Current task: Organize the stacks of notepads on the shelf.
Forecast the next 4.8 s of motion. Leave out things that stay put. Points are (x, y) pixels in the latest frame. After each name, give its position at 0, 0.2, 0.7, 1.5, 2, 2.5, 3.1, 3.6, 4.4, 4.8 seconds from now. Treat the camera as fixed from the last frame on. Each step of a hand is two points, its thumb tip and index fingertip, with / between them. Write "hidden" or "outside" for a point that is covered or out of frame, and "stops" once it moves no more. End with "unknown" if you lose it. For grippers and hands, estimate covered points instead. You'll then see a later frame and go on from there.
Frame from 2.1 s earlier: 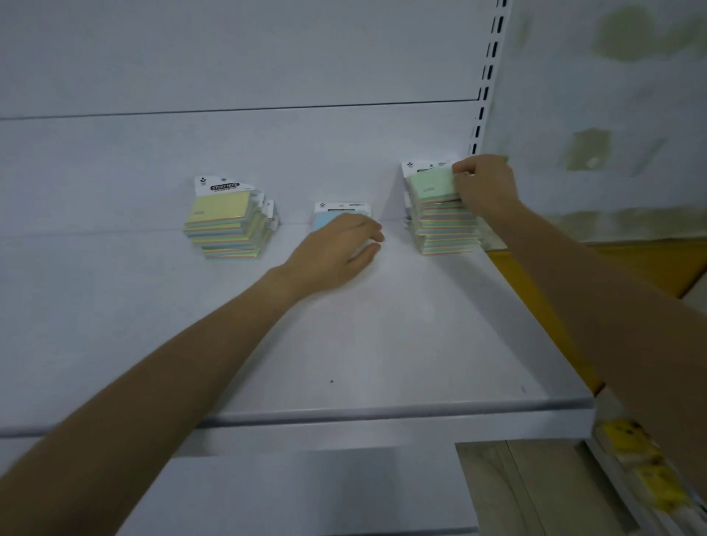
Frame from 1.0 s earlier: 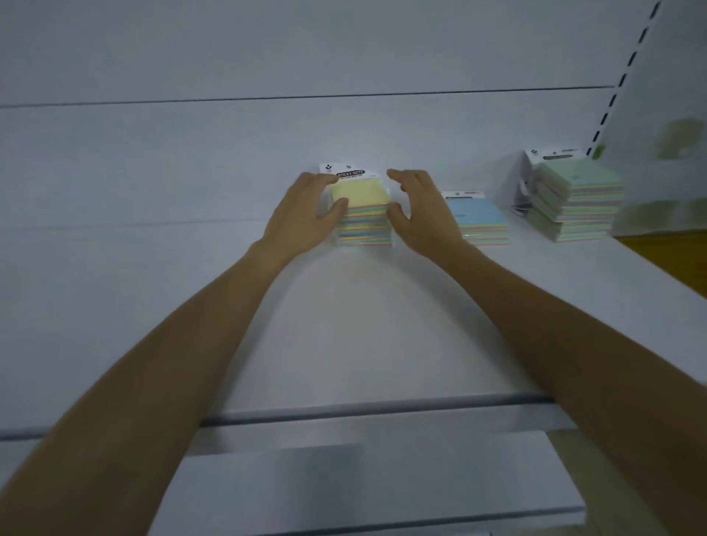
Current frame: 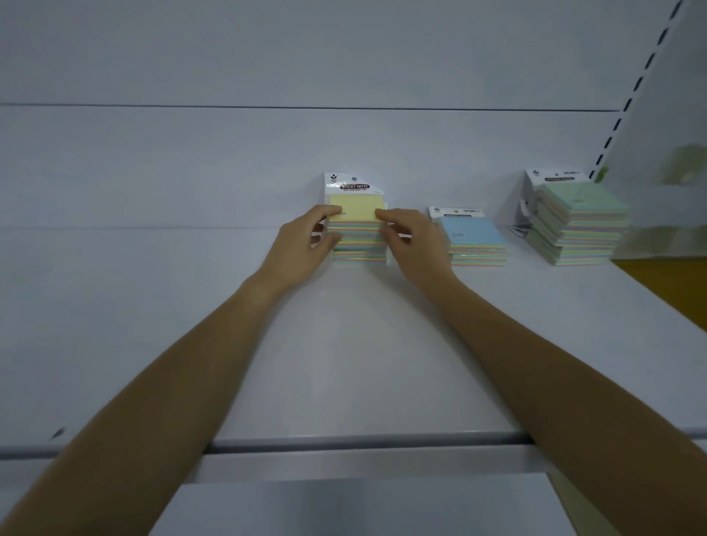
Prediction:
left hand: (337, 233)/(340, 210) (351, 252)/(336, 201) (352, 247)/(346, 216) (339, 255)/(338, 238) (342, 255)/(335, 231) (352, 249)/(336, 233) (345, 230)/(337, 220) (341, 221)/(334, 215) (342, 220)/(335, 209) (349, 259)/(329, 223)
right hand: (385, 226)/(377, 211) (371, 244)/(393, 197) (379, 249)/(384, 236) (390, 250)/(387, 244) (387, 247)/(387, 233) (387, 243)/(377, 234) (390, 235)/(383, 223) (392, 229)/(385, 224) (390, 220)/(394, 202) (382, 254)/(387, 226)

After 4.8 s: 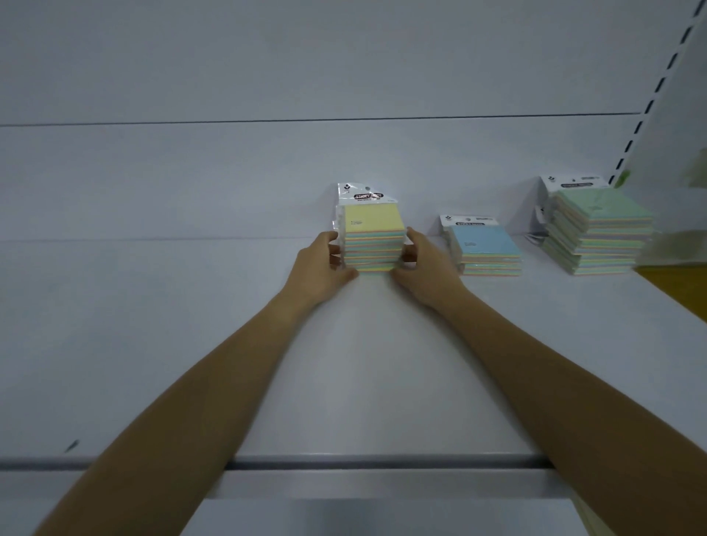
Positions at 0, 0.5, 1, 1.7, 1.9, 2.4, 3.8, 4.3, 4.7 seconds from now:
left hand: (358, 270)/(338, 233) (355, 265)/(344, 232) (353, 264)/(342, 234) (351, 259)/(345, 242) (353, 247)/(348, 242) (349, 231)/(343, 216) (469, 260)/(449, 235) (471, 253)/(457, 242) (473, 259)/(457, 240)
right hand: (392, 265)/(397, 235) (392, 262)/(404, 227) (400, 259)/(397, 243) (399, 251)/(395, 243) (401, 243)/(392, 247) (402, 236)/(402, 218) (522, 273)/(508, 247) (523, 257)/(513, 242) (522, 261)/(516, 240)

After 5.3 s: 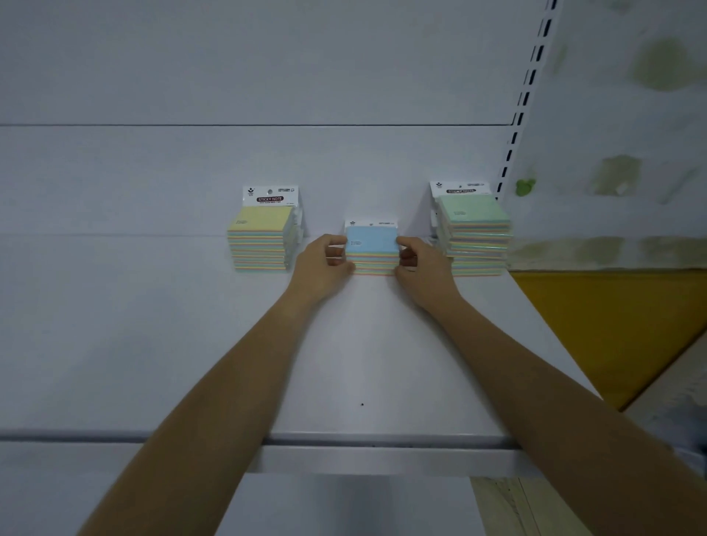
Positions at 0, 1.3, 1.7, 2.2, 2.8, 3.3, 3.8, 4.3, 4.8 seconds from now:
left hand: (351, 265)/(344, 241) (466, 262)/(453, 252) (461, 272)/(459, 245) (455, 266)/(444, 243) (449, 249)/(436, 232) (447, 253)/(437, 235) (447, 245)/(442, 232) (457, 238)/(443, 226) (457, 233)/(444, 224)
right hand: (401, 268)/(398, 240) (503, 250)/(497, 243) (497, 266)/(492, 248) (504, 262)/(503, 247) (509, 250)/(503, 237) (507, 253)/(495, 236) (506, 243)/(504, 227) (511, 237)/(516, 222) (512, 236)/(510, 221)

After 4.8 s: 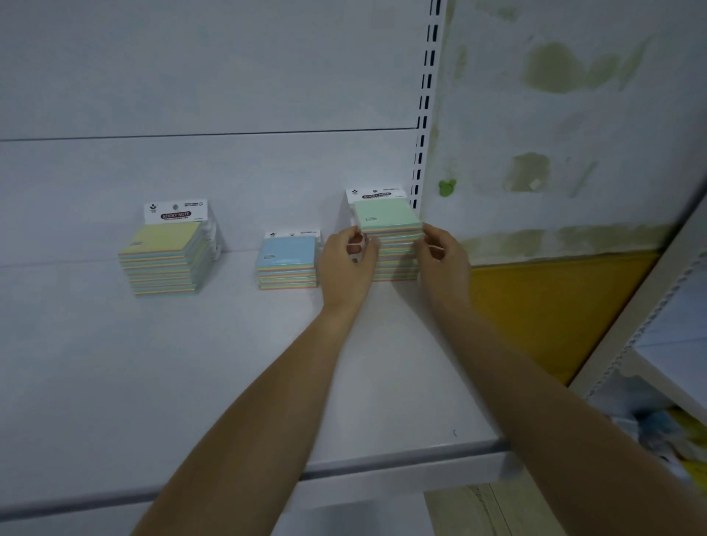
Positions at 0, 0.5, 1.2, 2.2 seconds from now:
left hand: (370, 238)/(360, 230) (364, 225)/(357, 217) (362, 225)/(358, 212) (372, 261)/(365, 243)
right hand: (424, 238)/(422, 223) (428, 229)/(423, 214) (423, 225)/(420, 206) (414, 261)/(403, 257)

